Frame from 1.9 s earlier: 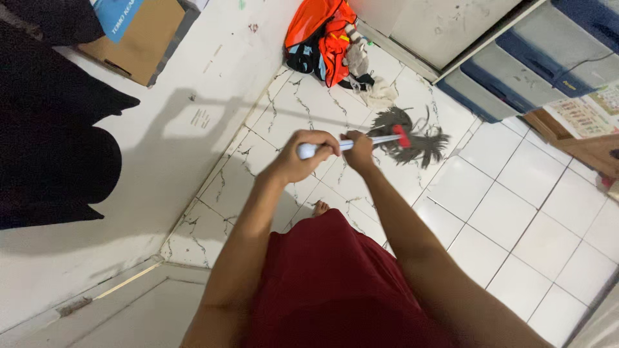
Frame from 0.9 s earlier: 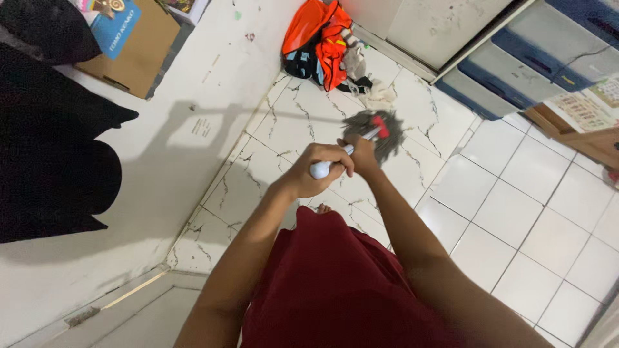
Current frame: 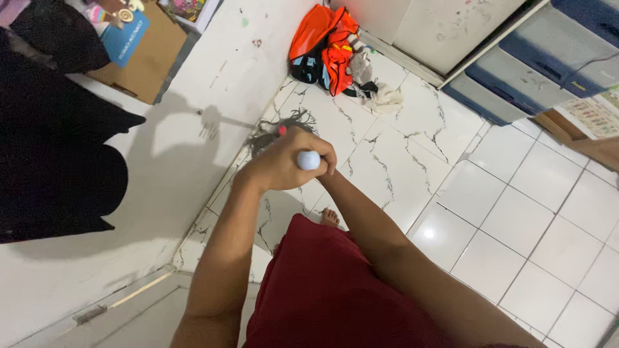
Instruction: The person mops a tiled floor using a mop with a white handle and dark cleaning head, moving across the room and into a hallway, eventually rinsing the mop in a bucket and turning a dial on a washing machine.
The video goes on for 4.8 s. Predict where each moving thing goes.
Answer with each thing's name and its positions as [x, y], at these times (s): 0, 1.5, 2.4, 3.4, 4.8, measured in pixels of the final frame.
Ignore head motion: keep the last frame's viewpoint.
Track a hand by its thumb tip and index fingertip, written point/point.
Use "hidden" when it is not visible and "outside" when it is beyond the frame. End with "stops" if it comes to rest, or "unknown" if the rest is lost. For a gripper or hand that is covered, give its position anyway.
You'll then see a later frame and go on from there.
string mop with white handle: [288, 135] [371, 166] [124, 298] [223, 182] [237, 190]
left hand: [323, 169]/[326, 172] [338, 190]/[343, 191] [131, 295]/[135, 293] [197, 267]/[201, 262] [246, 255]/[247, 250]
right hand: [290, 152]/[287, 153] [347, 173]/[354, 169] [164, 270]/[161, 266] [236, 199]/[242, 198] [256, 210]/[249, 195]

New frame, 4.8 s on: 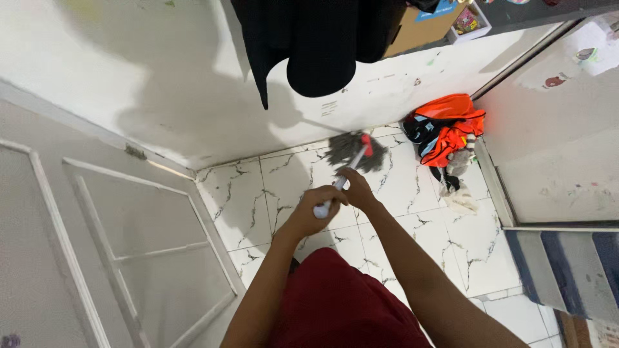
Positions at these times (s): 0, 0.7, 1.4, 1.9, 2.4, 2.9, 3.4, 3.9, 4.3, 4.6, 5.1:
string mop with white handle: [356, 160] [252, 206] [330, 184] [364, 179] [252, 219] [305, 205] [371, 213] [252, 287] [247, 313] [314, 298] [282, 309]
white panel door with stickers: [97, 242] [97, 242] [97, 242] [97, 242] [97, 242] [97, 242] [97, 242] [97, 242] [97, 242] [97, 242] [80, 256]
left hand: [343, 208]/[349, 206] [302, 237]/[311, 229] [343, 237]/[351, 236] [330, 219]/[336, 217] [325, 235]/[331, 229] [341, 256]/[350, 256] [330, 266]/[336, 264] outside outside outside outside
right hand: [335, 188]/[341, 173] [259, 219]/[252, 212] [315, 207]/[316, 201] [326, 199]/[330, 193] [280, 224]/[269, 226] [309, 230]/[305, 218] [335, 224]/[340, 223] [247, 304]/[244, 298] [253, 322]/[250, 315] [281, 289]/[284, 285] [245, 293]/[253, 293]

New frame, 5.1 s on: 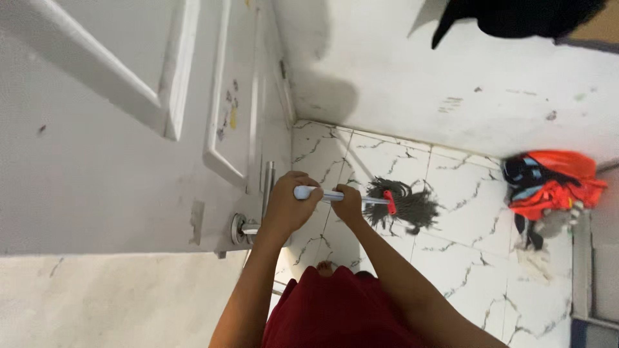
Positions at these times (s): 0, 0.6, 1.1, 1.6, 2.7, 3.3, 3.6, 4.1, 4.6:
string mop with white handle: [372, 200] [368, 207] [431, 227] [509, 274] [469, 204] [480, 216] [513, 141] [542, 157] [502, 256]
white panel door with stickers: [222, 111] [214, 115] [246, 102] [342, 81] [404, 41] stops
left hand: [320, 192]/[319, 188] [317, 200]/[312, 196] [401, 201]/[394, 195] [499, 239]/[512, 242] [455, 191]/[455, 194] [483, 158]/[481, 163] [500, 149]/[501, 149] [514, 174]/[517, 173] [487, 195]/[484, 200]
right hand: [331, 191]/[335, 196] [323, 201]/[325, 202] [382, 202]/[385, 206] [459, 237]/[460, 240] [414, 197]/[426, 188] [442, 189]/[443, 194] [459, 151]/[461, 155] [484, 170]/[484, 176] [453, 226]/[453, 231]

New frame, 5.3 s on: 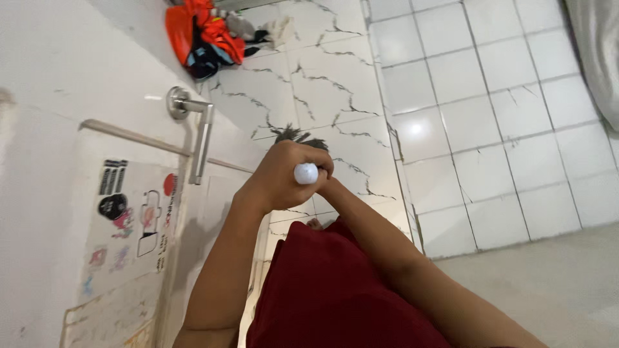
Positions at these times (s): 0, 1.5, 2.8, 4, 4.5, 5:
string mop with white handle: [302, 143] [349, 257] outside outside outside outside
left hand: [320, 177]/[325, 176] [389, 336]/[396, 334] outside outside outside outside
right hand: [282, 168]/[279, 171] [336, 257]/[334, 254] [305, 346]/[303, 339] outside outside outside

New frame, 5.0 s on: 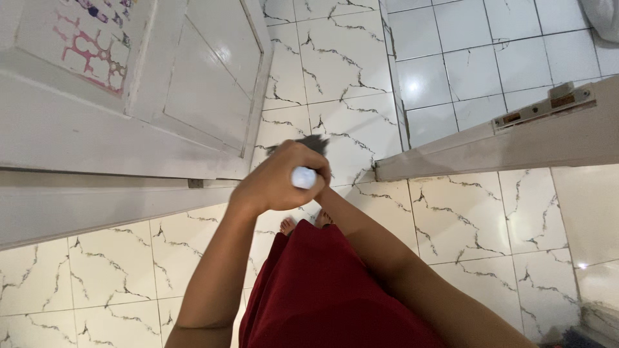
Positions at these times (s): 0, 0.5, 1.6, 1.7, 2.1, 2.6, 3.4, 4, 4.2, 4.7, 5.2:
string mop with white handle: [309, 145] [323, 147] [301, 171] [295, 181] [372, 146] [292, 132] [357, 187] [298, 120] [331, 138] [346, 184] [303, 123]
left hand: [319, 184]/[324, 183] [336, 194]/[345, 192] [306, 180]/[317, 176] [312, 186]/[322, 183] [320, 190]/[327, 192] [273, 157]/[282, 157] [297, 146]/[307, 154] [325, 165]/[327, 163] [319, 156]/[326, 157] [287, 149]/[298, 158] [321, 163]/[325, 159]
right hand: [281, 183]/[281, 180] [306, 171]/[313, 172] [288, 158]/[272, 151] [282, 169]/[271, 159] [336, 167]/[344, 167] [267, 156]/[263, 148] [312, 168]/[313, 166] [291, 143]/[287, 139] [290, 157]/[287, 152] [299, 167]/[303, 170] [290, 144]/[286, 139]

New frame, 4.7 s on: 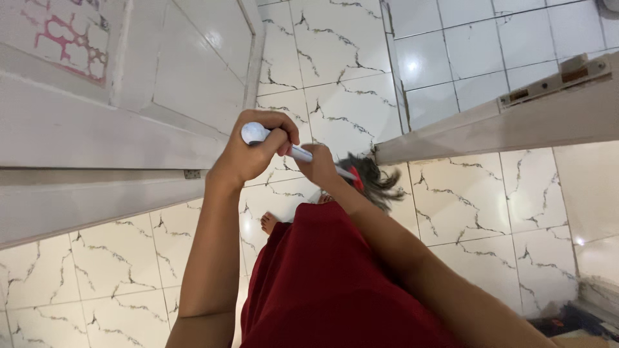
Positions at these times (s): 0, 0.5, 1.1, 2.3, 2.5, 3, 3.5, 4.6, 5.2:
string mop with white handle: [343, 173] [297, 110] [365, 180] [341, 145] [369, 147] [360, 122] [248, 163] [334, 142] [301, 135]
left hand: [281, 140]/[292, 148] [317, 153]/[320, 149] [310, 130]/[317, 140] [336, 103]/[342, 113] [351, 131]/[358, 137] [328, 154]/[336, 155] [324, 154]/[323, 157] [320, 153]/[322, 153] [319, 186]/[327, 186]
right hand: [295, 156]/[299, 159] [285, 132]/[281, 127] [323, 162]/[327, 165] [326, 144]/[333, 152] [329, 135]/[334, 127] [326, 144]/[333, 139] [280, 153]/[267, 145] [293, 138]/[285, 133] [295, 143]/[301, 145]

